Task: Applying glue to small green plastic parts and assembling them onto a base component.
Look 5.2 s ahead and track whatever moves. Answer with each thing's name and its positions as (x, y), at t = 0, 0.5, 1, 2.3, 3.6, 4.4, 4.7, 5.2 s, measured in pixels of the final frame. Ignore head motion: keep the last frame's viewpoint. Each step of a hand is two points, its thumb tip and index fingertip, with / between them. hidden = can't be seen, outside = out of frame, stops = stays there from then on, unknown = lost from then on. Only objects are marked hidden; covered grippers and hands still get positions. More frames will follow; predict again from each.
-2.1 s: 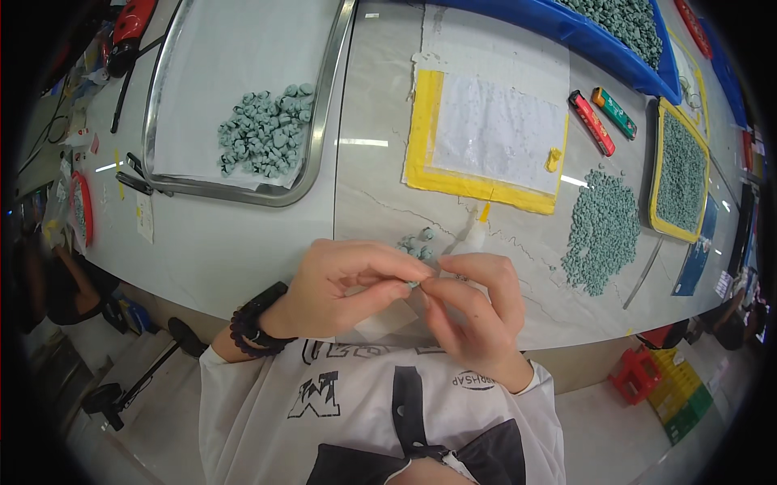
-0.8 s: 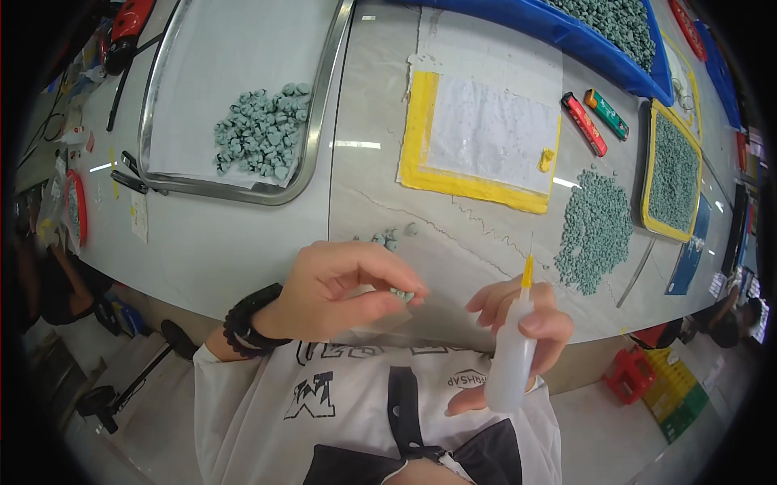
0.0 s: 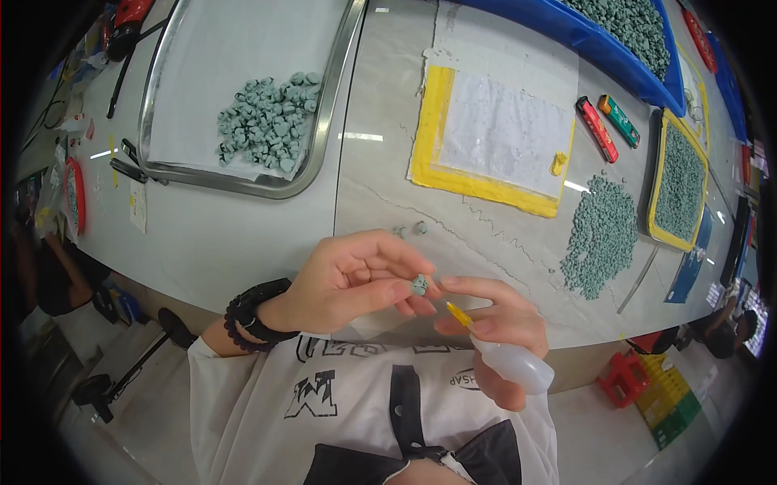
white glue bottle with yellow nozzle: (510, 361) (507, 358) (506, 358) (503, 357) (480, 251) stops
right hand: (518, 407)/(479, 322) (503, 384)/(467, 314) (499, 389)/(466, 315) (495, 387)/(465, 317) (554, 281)/(562, 283) (448, 325)/(450, 314) (441, 319)/(441, 305) (445, 316)/(443, 303)

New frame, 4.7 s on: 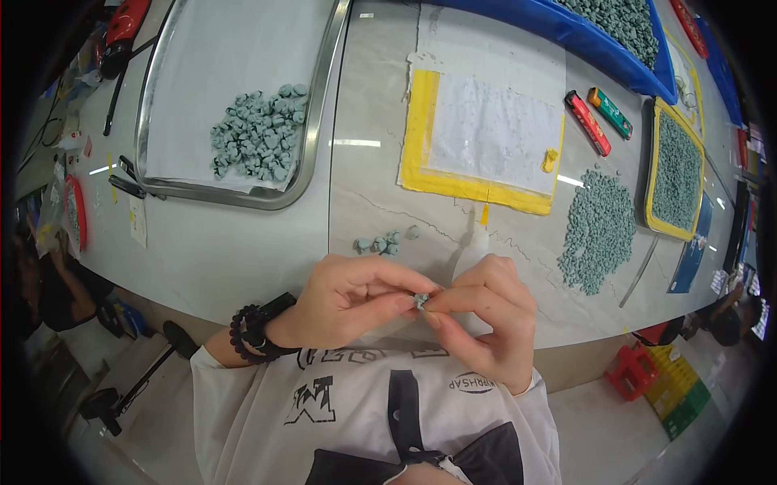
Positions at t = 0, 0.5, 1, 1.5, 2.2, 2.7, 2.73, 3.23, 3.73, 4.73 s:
green plastic base piece: (420, 301) (422, 300) (415, 303) (413, 298) (413, 283) (411, 281) (411, 281) (411, 287) (412, 287) (409, 295)
left hand: (399, 301)/(424, 283) (401, 307)/(429, 286) (404, 311)/(417, 292) (404, 307)/(413, 290) (394, 288)/(413, 272) (393, 288)/(414, 268) (393, 288)/(413, 267) (393, 292)/(411, 277) (394, 293)/(408, 281) (393, 299)/(408, 287)
right hand: (437, 321)/(436, 307) (442, 318)/(438, 305) (437, 315)/(436, 303) (432, 310)/(432, 298) (432, 293)/(436, 283) (430, 292)/(432, 280) (431, 292)/(432, 279) (431, 298)/(432, 283) (426, 301)/(434, 285) (426, 307)/(433, 293)

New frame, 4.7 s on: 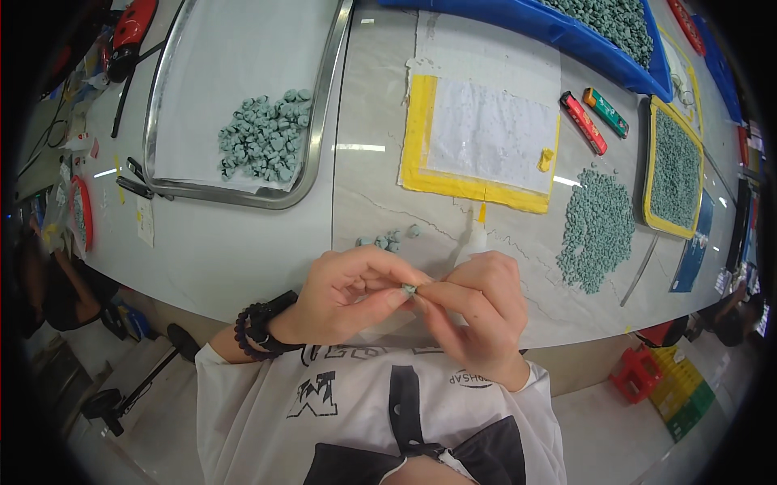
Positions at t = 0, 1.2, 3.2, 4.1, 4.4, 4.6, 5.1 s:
white glue bottle with yellow nozzle: (471, 246) (510, 352) (489, 346) (490, 346) (492, 345) (502, 341) (461, 254)
green plastic base piece: (413, 232) (397, 278) (407, 279) (405, 278) (407, 277) (408, 277) (395, 275)
left hand: (394, 294)/(408, 282) (389, 295)/(412, 270) (400, 298)/(411, 267) (397, 299)/(407, 265) unknown
right hand: (426, 303)/(432, 287) (491, 420)/(491, 325) (466, 362)/(444, 308) (478, 375)/(452, 309) (476, 368)/(451, 307) (469, 353)/(466, 299) (522, 278)/(525, 267)

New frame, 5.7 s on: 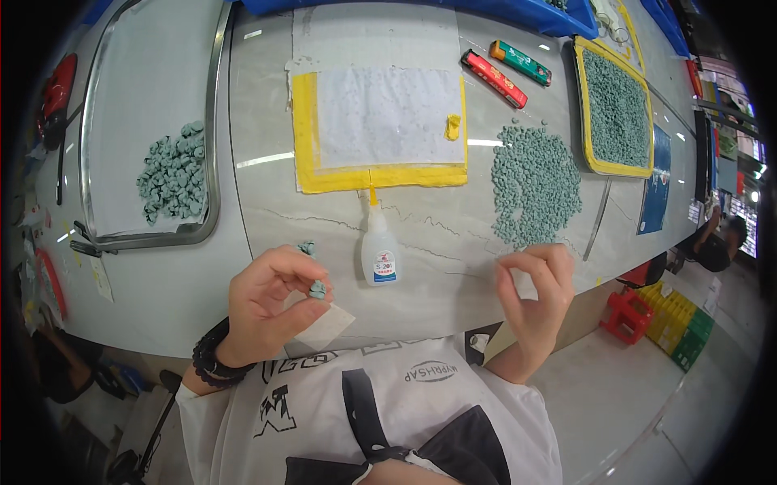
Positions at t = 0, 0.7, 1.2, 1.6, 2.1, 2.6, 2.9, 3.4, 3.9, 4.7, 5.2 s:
green plastic base piece: (318, 290) (356, 326) (344, 298) (346, 297) (344, 301) (338, 297) (340, 302) (337, 297) (338, 297) (332, 297) (338, 289)
tiny green plastic part: hidden hidden (366, 315) (349, 304) hidden hidden hidden hidden hidden hidden hidden
left hand: (324, 308)/(322, 272) (349, 342)/(372, 294) (343, 320)/(349, 284) (337, 315)/(337, 286) (333, 311)/(333, 295) (332, 310)/(329, 299) (327, 308)/(328, 301) (323, 306)/(328, 297) (323, 304)/(329, 294) (322, 307)/(326, 294) (326, 304)/(329, 283)
right hand: (508, 268)/(513, 262) (381, 300)/(377, 297) (357, 319)/(377, 301) (353, 302)/(361, 295) (354, 304)/(359, 295) (357, 311)/(352, 303) (352, 311)/(349, 298) (354, 308)/(350, 295) (358, 306)/(348, 292) (355, 303)/(343, 292) (362, 299)/(350, 288)

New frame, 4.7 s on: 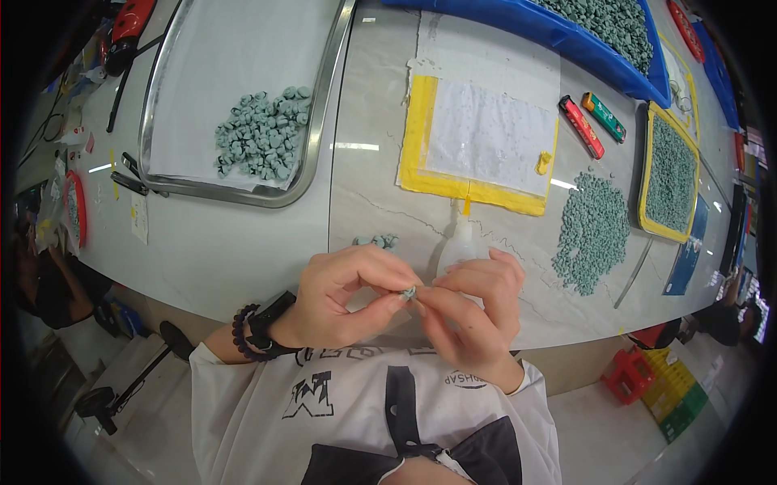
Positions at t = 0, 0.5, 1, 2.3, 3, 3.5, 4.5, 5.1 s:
white glue bottle with yellow nozzle: (459, 252) (459, 252) (459, 252) (459, 252) (459, 252) (454, 274) (471, 352) (481, 357)
left hand: (393, 300)/(405, 289) (399, 298)/(411, 278) (398, 296)/(411, 281) (384, 262)/(392, 231) (380, 255)/(384, 213) (359, 240)/(369, 213) (399, 297)/(409, 278) (392, 287)/(413, 260)
right hand: (424, 302)/(424, 290) (431, 300)/(432, 287) (430, 298)/(430, 287) (450, 298)/(452, 281) (453, 284)/(486, 241) (423, 304)/(445, 248) (411, 364)/(468, 335) (438, 396)/(459, 324)

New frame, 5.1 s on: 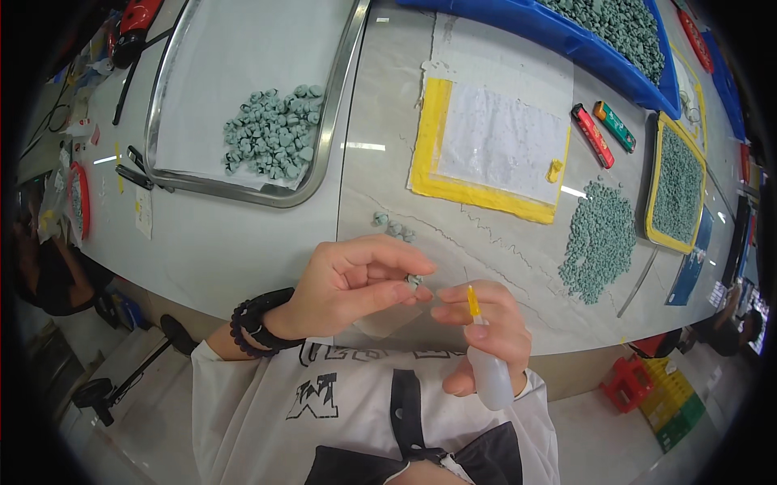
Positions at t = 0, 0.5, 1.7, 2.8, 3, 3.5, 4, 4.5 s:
white glue bottle with yellow nozzle: (488, 364) (490, 362) (489, 359) (452, 241) stops
green plastic base piece: (414, 281) (417, 282) (415, 283) (397, 270) (401, 277) (401, 278) (423, 294) (419, 296)
tiny green plastic part: hidden hidden hidden hidden hidden hidden (427, 317) (421, 300)
left hand: (400, 290)/(422, 263) (401, 295)/(420, 266) (402, 296)/(419, 269) (385, 280)/(401, 253) (388, 286)/(405, 259) (387, 285)/(405, 261) (407, 309)/(431, 276) (406, 302)/(424, 285)
right hand: (443, 401)/(467, 329) (475, 403)/(451, 328) (463, 371)/(443, 323) (484, 272)/(489, 248) (563, 293)/(570, 291) (565, 292)/(570, 291) (442, 331)/(441, 322) (432, 313)/(435, 297)

